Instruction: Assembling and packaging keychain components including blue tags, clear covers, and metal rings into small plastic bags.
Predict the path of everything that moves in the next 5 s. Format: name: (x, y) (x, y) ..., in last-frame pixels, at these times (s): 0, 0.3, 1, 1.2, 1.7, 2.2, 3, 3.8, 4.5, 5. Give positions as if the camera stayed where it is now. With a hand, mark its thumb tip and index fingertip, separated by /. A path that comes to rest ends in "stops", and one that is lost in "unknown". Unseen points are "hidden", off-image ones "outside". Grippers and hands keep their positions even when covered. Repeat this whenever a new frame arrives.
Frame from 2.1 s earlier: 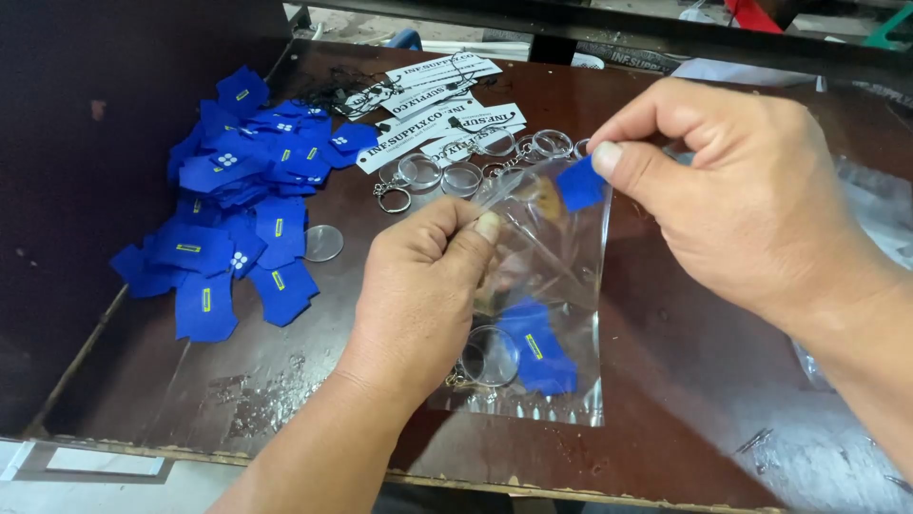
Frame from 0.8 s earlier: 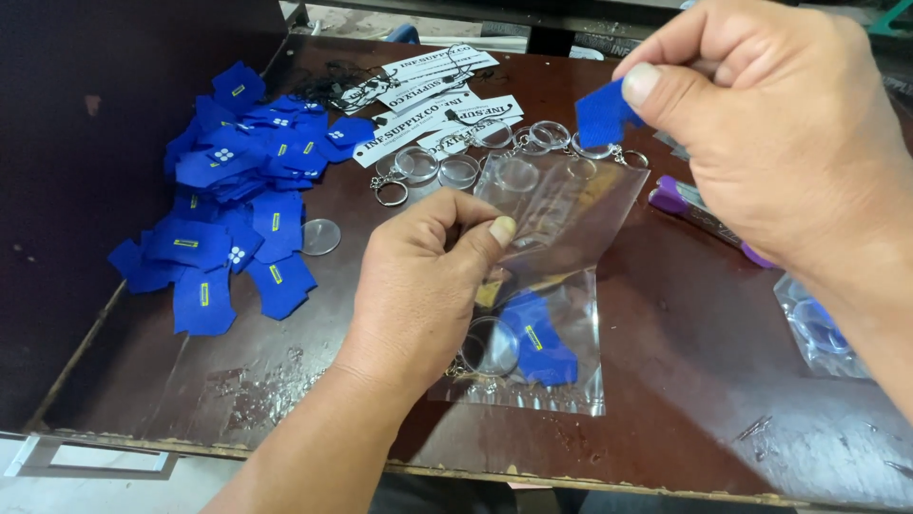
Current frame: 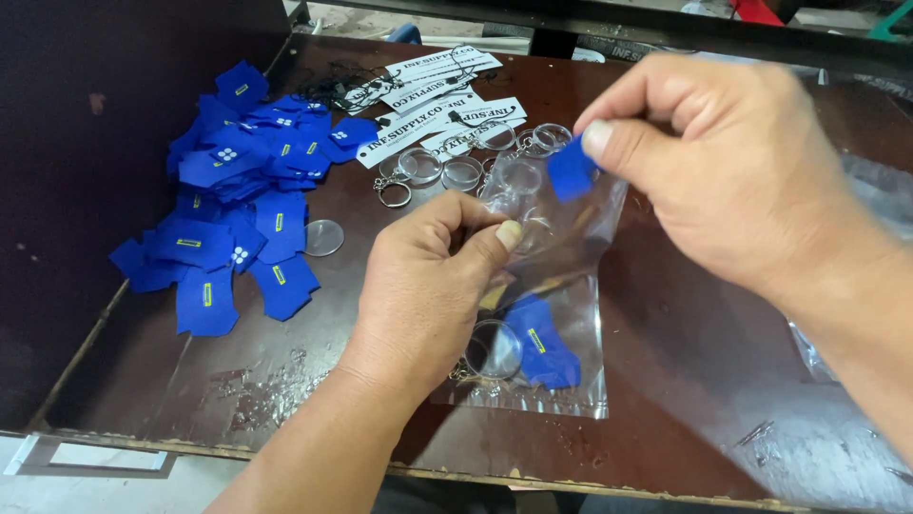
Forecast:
clear plastic bag with keychain parts: (536, 288) (538, 289) (541, 284) (543, 283) (542, 285) (538, 283) (532, 276) (524, 270) (523, 265) (537, 266)
blue tag with white dots: (575, 168) (593, 127) (600, 169) (620, 136) (611, 156) (603, 178) (607, 180) (591, 201) (565, 204) (568, 242)
left hand: (513, 231)/(510, 246) (517, 236)/(514, 247) (511, 230)/(510, 246) (512, 232)/(512, 244) (509, 229)/(512, 246) (505, 227)/(511, 242) (496, 215)/(505, 230) (489, 205)/(499, 226) (476, 198)/(496, 228) (484, 193)/(495, 210)
right hand: (592, 131)/(586, 138) (618, 93)/(611, 103) (621, 133)/(606, 144) (642, 102)/(637, 115) (630, 124)/(622, 132) (617, 149)/(605, 150) (620, 184)/(627, 141) (605, 187)/(603, 174) (592, 198)/(589, 176) (613, 171)/(601, 123)

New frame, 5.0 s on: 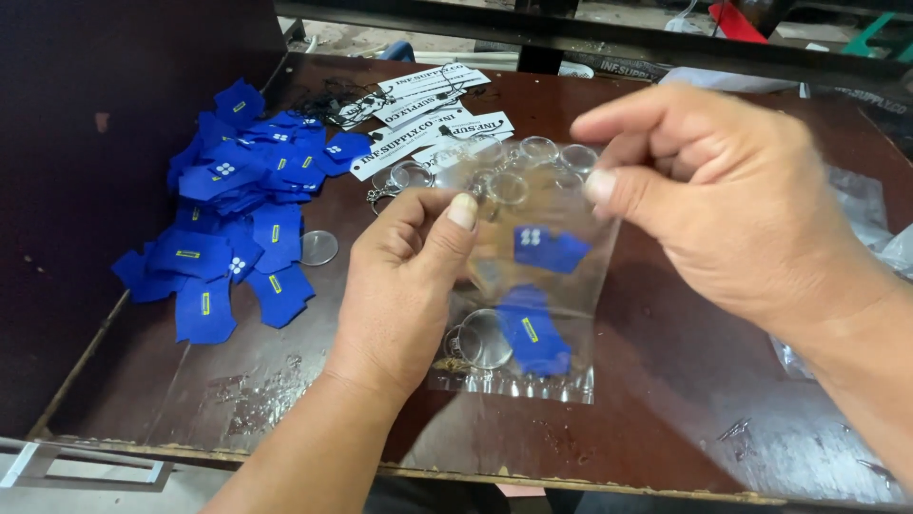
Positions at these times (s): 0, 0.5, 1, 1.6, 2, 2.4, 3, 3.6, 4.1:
clear plastic bag with keychain parts: (521, 271) (562, 212) (562, 230) (538, 251) (553, 268) (576, 211) (566, 210) (559, 242) (583, 226)
blue tag with white dots: (549, 248) (593, 201) (581, 232) (556, 234) (567, 249) (600, 221) (574, 229) (572, 235) (604, 229)
left hand: (469, 203)/(481, 219) (527, 256)/(505, 236) (529, 259)/(510, 221) (497, 233)/(502, 263) (511, 245)/(516, 268) (523, 236)/(494, 208) (517, 236)/(516, 266) (512, 224)/(515, 262) (545, 250)/(517, 224)
right hand: (589, 182)/(576, 137) (643, 124)/(639, 71) (630, 165)/(603, 117) (613, 233)/(583, 197) (587, 230)/(573, 223) (615, 169)/(600, 181) (606, 167)/(584, 182) (648, 229)/(586, 207) (624, 174)/(639, 158)

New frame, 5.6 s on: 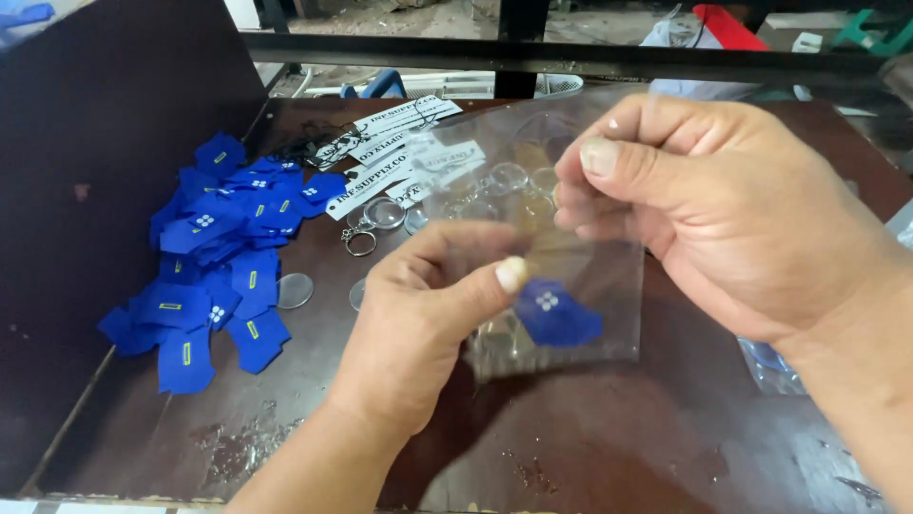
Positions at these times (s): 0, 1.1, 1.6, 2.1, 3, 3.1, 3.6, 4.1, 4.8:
clear plastic bag with keychain parts: (542, 243) (510, 279) (516, 315) (517, 337) (514, 281) (513, 281) (492, 302) (499, 306) (503, 327)
blue tag with white dots: (556, 311) (530, 333) (531, 347) (529, 371) (535, 335) (535, 335) (524, 330) (527, 331) (528, 347)
left hand: (521, 271)/(514, 242) (465, 253)/(476, 267) (485, 230)/(410, 132) (517, 213)/(508, 232) (487, 256)/(498, 280) (474, 258)/(495, 271) (387, 206)/(484, 258) (471, 230)/(481, 272) (463, 222)/(508, 276)
right hand: (587, 155)/(576, 172) (547, 285)/(532, 250) (550, 290)/(519, 274) (547, 273)/(537, 297) (544, 289)/(538, 251) (550, 290)/(539, 232) (539, 303)/(502, 260) (558, 299)/(516, 261) (549, 306)/(502, 269)

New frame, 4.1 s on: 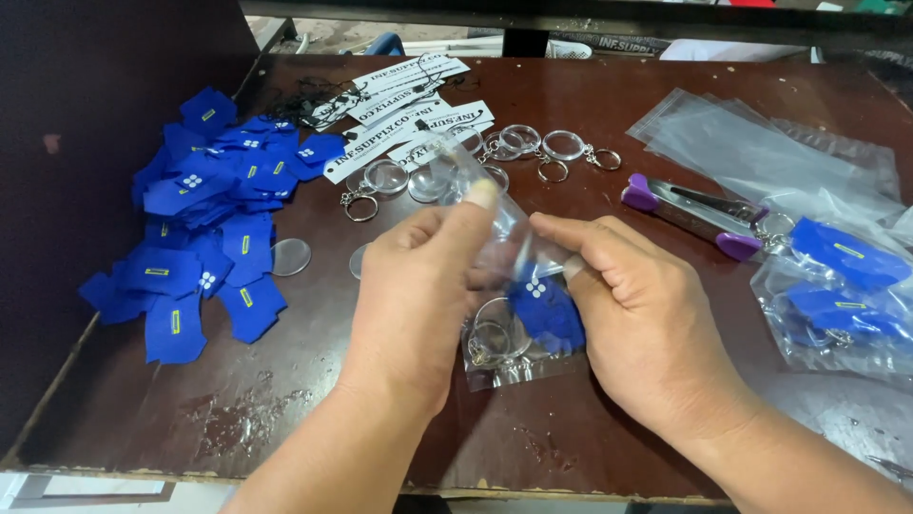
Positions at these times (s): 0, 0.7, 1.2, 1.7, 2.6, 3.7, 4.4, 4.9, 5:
clear plastic bag with keychain parts: (514, 274) (518, 297) (536, 312) (530, 332) (512, 265) (514, 292) (530, 304) (534, 297) (534, 297)
blue tag with white dots: (544, 301) (545, 318) (553, 332) (534, 360) (549, 291) (529, 317) (540, 338) (548, 331) (548, 332)
left hand: (486, 188)/(495, 236) (479, 178)/(525, 240) (501, 239)/(513, 243) (518, 251)/(502, 275) (474, 188)/(487, 209) (485, 218)/(495, 217) (517, 247)/(513, 245) (511, 255)/(508, 256) (515, 258)/(501, 265)
right hand: (577, 268)/(532, 226) (567, 275)/(517, 235) (616, 213)/(558, 190) (495, 220)/(513, 228) (538, 235)/(518, 200) (550, 271)/(514, 202) (508, 184)/(523, 195) (527, 200)/(529, 209) (524, 196)/(529, 199)

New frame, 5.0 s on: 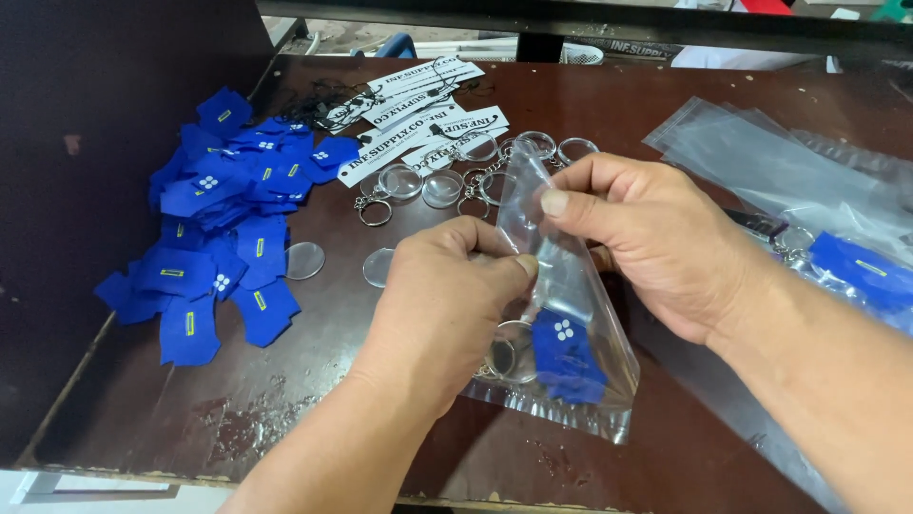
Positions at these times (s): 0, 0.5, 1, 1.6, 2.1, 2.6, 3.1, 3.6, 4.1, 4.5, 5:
clear plastic bag with keychain parts: (549, 307) (553, 312) (549, 318) (554, 321) (537, 280) (567, 309) (556, 313) (541, 333) (539, 318) (535, 337) (530, 332)
blue tag with white dots: (564, 343) (564, 345) (558, 347) (563, 356) (562, 318) (605, 346) (585, 346) (567, 353) (577, 338) (569, 342) (565, 339)
left hand: (531, 268)/(518, 274) (537, 265)/(521, 268) (535, 245)/(529, 266) (561, 246)/(531, 271) (507, 206)/(501, 250) (473, 213)/(471, 199) (458, 208)/(467, 199) (448, 220)/(457, 223) (440, 236)/(454, 230) (447, 230)/(470, 232) (450, 218)/(470, 219)
right hand: (541, 205)/(545, 207) (542, 176)/(540, 181) (549, 176)/(545, 184) (552, 163)/(542, 156) (549, 229)/(537, 174) (572, 265)/(544, 271) (579, 279)/(553, 248) (569, 294)/(533, 261) (577, 280)/(556, 238) (557, 297)/(523, 251) (559, 298)/(529, 280)

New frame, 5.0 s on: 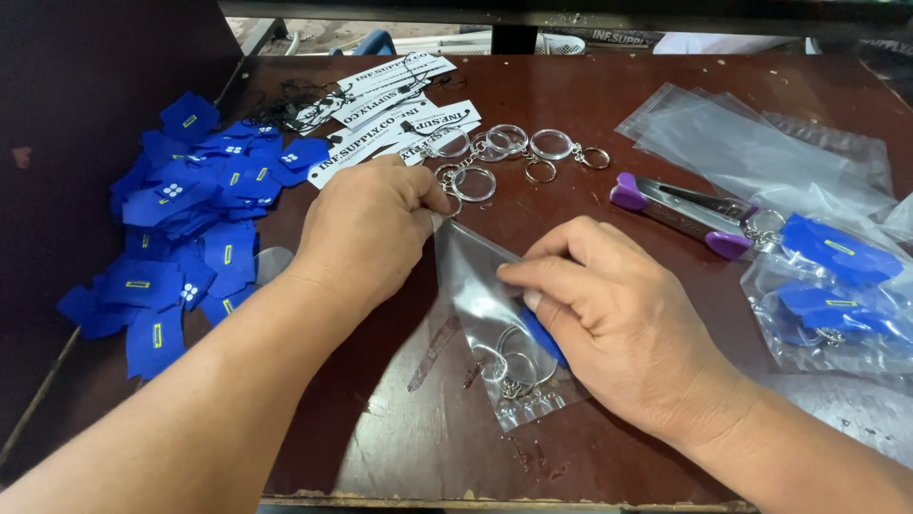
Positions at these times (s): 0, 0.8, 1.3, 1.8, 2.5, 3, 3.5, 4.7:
clear plastic bag with keychain parts: (506, 326) (506, 325) (512, 330) (520, 331) (538, 335) (537, 333) (535, 332) (521, 282)
blue tag with white dots: (542, 331) (546, 330) (542, 330) (552, 333) (560, 321) (561, 323) (563, 319) (544, 309)
left hand: (425, 214)/(445, 214) (376, 221)/(417, 167) (474, 275)/(473, 246) (492, 305)/(473, 250) (510, 309)/(474, 255) (501, 304)/(462, 238) (509, 323)/(462, 233) (484, 253)/(485, 265)
right hand: (532, 290)/(501, 273) (533, 285)/(512, 269) (536, 288)/(513, 273) (545, 275)/(519, 278) (522, 261)/(507, 243) (521, 261)/(513, 271) (521, 262)/(516, 270) (538, 230)/(538, 216)

